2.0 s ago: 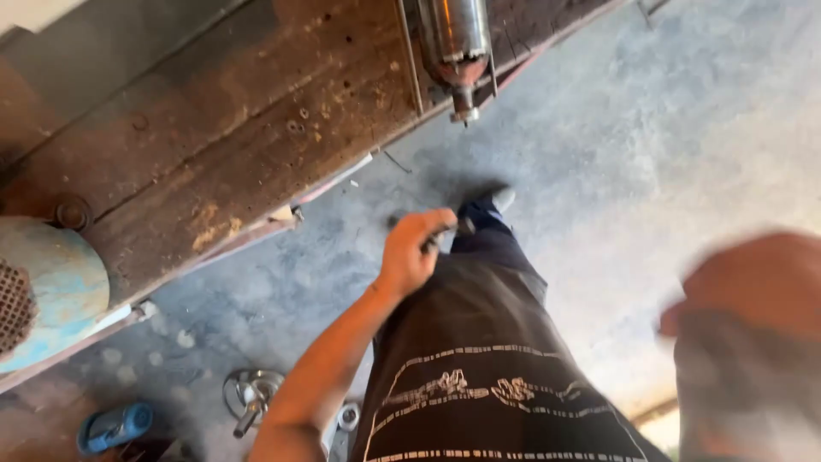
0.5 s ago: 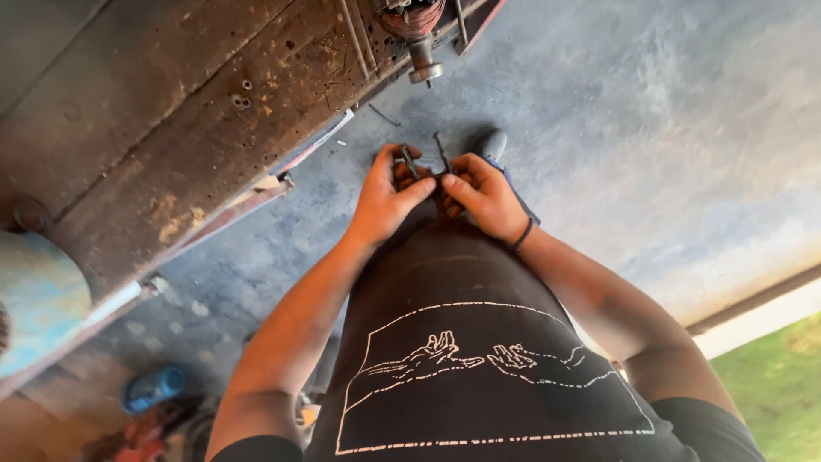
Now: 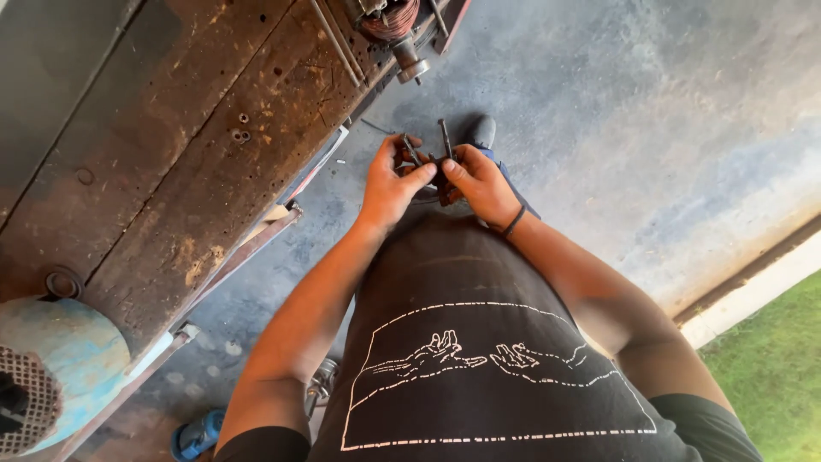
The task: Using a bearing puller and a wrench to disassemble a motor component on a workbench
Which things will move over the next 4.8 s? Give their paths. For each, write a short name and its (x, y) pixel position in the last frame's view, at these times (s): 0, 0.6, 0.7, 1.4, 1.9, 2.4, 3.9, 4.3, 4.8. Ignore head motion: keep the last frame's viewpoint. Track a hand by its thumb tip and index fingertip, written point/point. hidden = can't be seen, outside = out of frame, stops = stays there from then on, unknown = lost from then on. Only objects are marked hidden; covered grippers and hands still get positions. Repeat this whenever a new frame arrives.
black two-jaw bearing puller: (434, 167) (427, 114) (426, 112) (423, 99) (430, 99) (420, 100) (422, 90) (420, 92) (416, 87)
left hand: (431, 163)/(415, 138) (423, 103)/(402, 82) (422, 99)/(402, 79) (400, 70)/(409, 75) (417, 65)/(416, 54) (393, 70)/(425, 59) (377, 55)/(397, 52) (376, 53)/(391, 51) (383, 54)/(415, 40)
right hand: (445, 161)/(442, 156) (437, 101)/(433, 104) (432, 100)/(432, 106) (436, 93)/(441, 107) (441, 97)/(442, 105) (438, 103)/(439, 112) (431, 95)/(444, 97) (425, 95)/(441, 100) (422, 97)/(436, 98)

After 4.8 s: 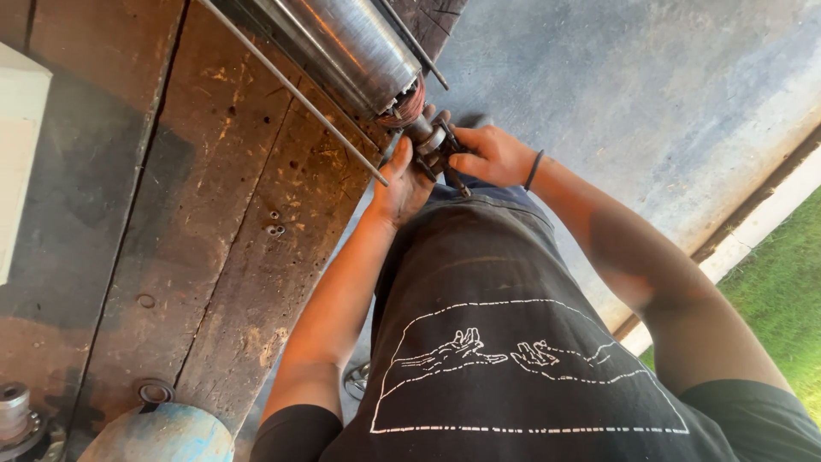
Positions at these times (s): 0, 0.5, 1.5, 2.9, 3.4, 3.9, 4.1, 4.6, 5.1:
left hand: (406, 138)/(428, 108) (412, 141)/(432, 110) (415, 146)/(452, 112) (427, 133)/(450, 121) (423, 127)/(441, 116) (422, 123)/(440, 114) (416, 119)/(440, 116) (426, 119)/(443, 117) (427, 119)/(441, 119)
right hand: (448, 161)/(462, 156) (452, 161)/(466, 158) (455, 160)/(473, 160) (458, 197)/(452, 190) (457, 202)/(462, 189) (468, 188)/(463, 183) (482, 178)/(450, 202) (485, 172)/(458, 206) (464, 185)/(459, 179)

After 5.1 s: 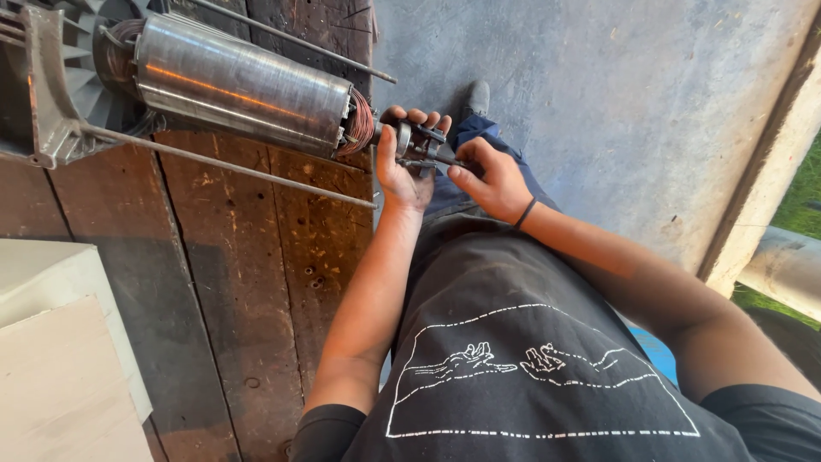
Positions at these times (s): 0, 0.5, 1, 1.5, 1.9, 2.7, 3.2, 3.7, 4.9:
left hand: (385, 126)/(400, 117) (382, 126)/(400, 116) (377, 128)/(398, 115) (377, 137)/(398, 119) (374, 139)/(400, 119) (377, 138)/(396, 112) (418, 141)/(396, 110) (420, 146)/(398, 115) (383, 131)/(397, 115)
right hand: (455, 164)/(451, 160) (452, 159)/(451, 172) (466, 150)/(453, 173) (469, 144)/(456, 174) (456, 147)/(446, 149) (436, 156)/(442, 144) (437, 165)/(440, 153) (442, 165)/(445, 144) (438, 159)/(441, 150)

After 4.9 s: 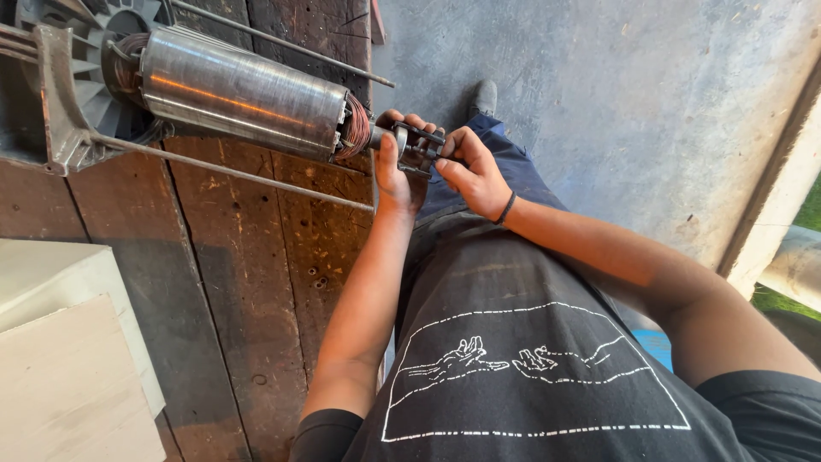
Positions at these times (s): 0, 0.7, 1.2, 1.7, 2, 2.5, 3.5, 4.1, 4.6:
left hand: (383, 135)/(398, 118) (392, 135)/(400, 118) (389, 133)/(398, 116) (385, 137)/(397, 118) (402, 147)/(397, 115) (348, 162)/(401, 119) (393, 156)/(403, 118) (406, 154)/(404, 118) (412, 152)/(402, 119)
right hand: (438, 160)/(442, 152) (441, 160)/(437, 161) (440, 162)/(436, 161) (439, 162)/(435, 162) (441, 159)/(437, 162) (447, 158)/(441, 160) (457, 157)/(450, 165) (459, 151)/(451, 172) (459, 154)/(454, 180)

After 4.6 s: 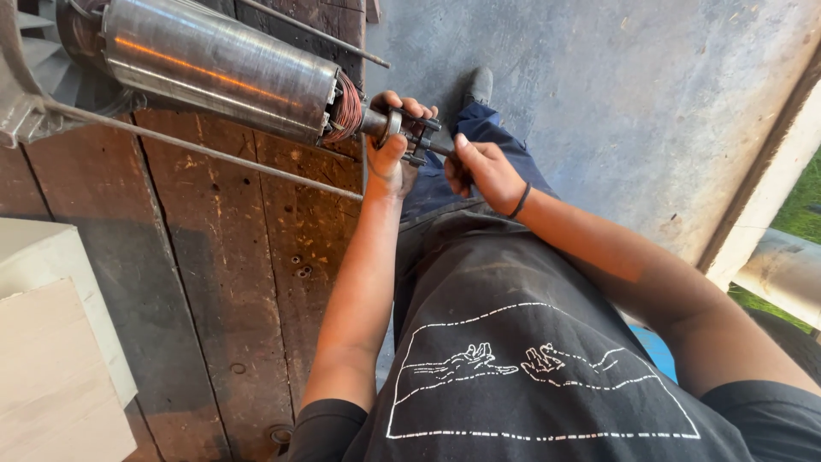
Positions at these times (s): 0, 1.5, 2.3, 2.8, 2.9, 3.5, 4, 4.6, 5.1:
left hand: (403, 138)/(394, 102) (390, 136)/(394, 104) (390, 132)/(395, 107) (386, 137)/(395, 103) (373, 144)/(394, 105) (381, 142)/(392, 106) (395, 138)/(394, 107) (393, 122)/(392, 106) (386, 126)/(389, 105)
right hand: (452, 142)/(445, 170) (451, 136)/(449, 176) (436, 163)/(437, 153) (443, 151)/(436, 152) (441, 151)/(436, 153) (441, 152)/(435, 156) (438, 148)/(431, 166) (438, 158)/(438, 151) (441, 154)/(435, 151)

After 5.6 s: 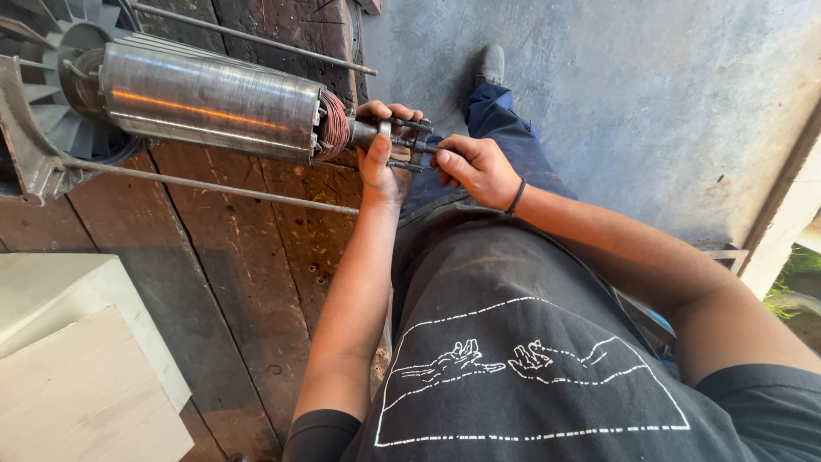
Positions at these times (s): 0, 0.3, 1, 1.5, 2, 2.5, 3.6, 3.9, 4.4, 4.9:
black two-jaw bearing puller: (413, 144) (412, 146) (414, 146) (414, 147) (415, 147) (415, 145) (408, 149) (404, 152) (402, 160) (402, 163)
small steel wrench: hidden hidden hidden hidden hidden outside (419, 73) (469, 101) (443, 177) (441, 171)
right hand: (440, 153)/(433, 160) (439, 154)/(434, 162) (443, 133)/(451, 174) (437, 145)/(449, 175) (438, 154)/(450, 169) (453, 120)/(457, 163) unknown

